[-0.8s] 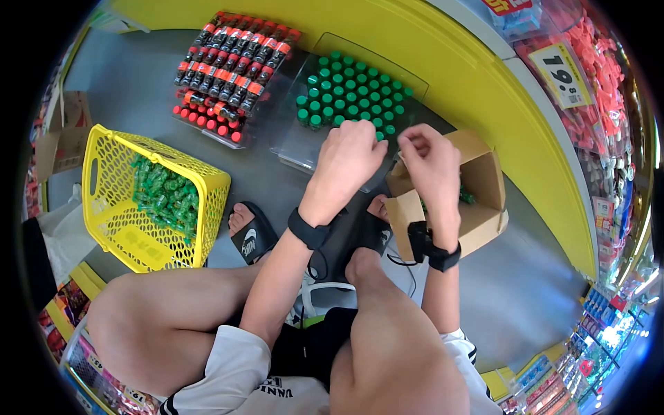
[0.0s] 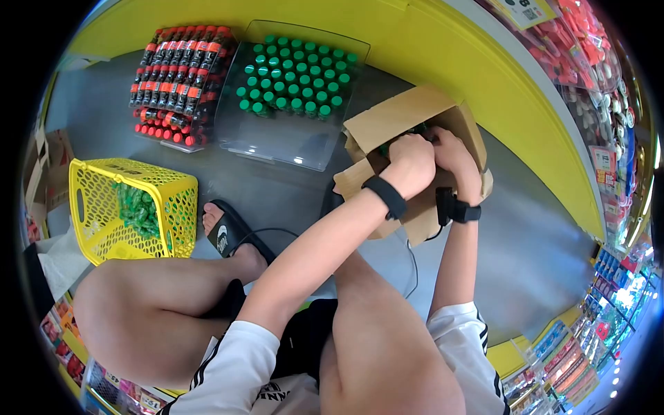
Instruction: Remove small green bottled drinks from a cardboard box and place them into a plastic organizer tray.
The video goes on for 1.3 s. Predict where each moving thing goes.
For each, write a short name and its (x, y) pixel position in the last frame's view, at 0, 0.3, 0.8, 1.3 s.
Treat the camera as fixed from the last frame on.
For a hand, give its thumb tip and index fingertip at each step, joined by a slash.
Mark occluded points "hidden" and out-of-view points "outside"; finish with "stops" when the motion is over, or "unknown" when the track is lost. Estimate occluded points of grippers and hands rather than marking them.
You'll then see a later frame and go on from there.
left hand: (415, 155)/(412, 156) (406, 154)/(402, 154) (398, 155)/(401, 152) (396, 157)/(397, 154)
right hand: (425, 141)/(423, 127) (423, 144)/(409, 126) (415, 143)/(412, 140) (414, 146)/(414, 135)

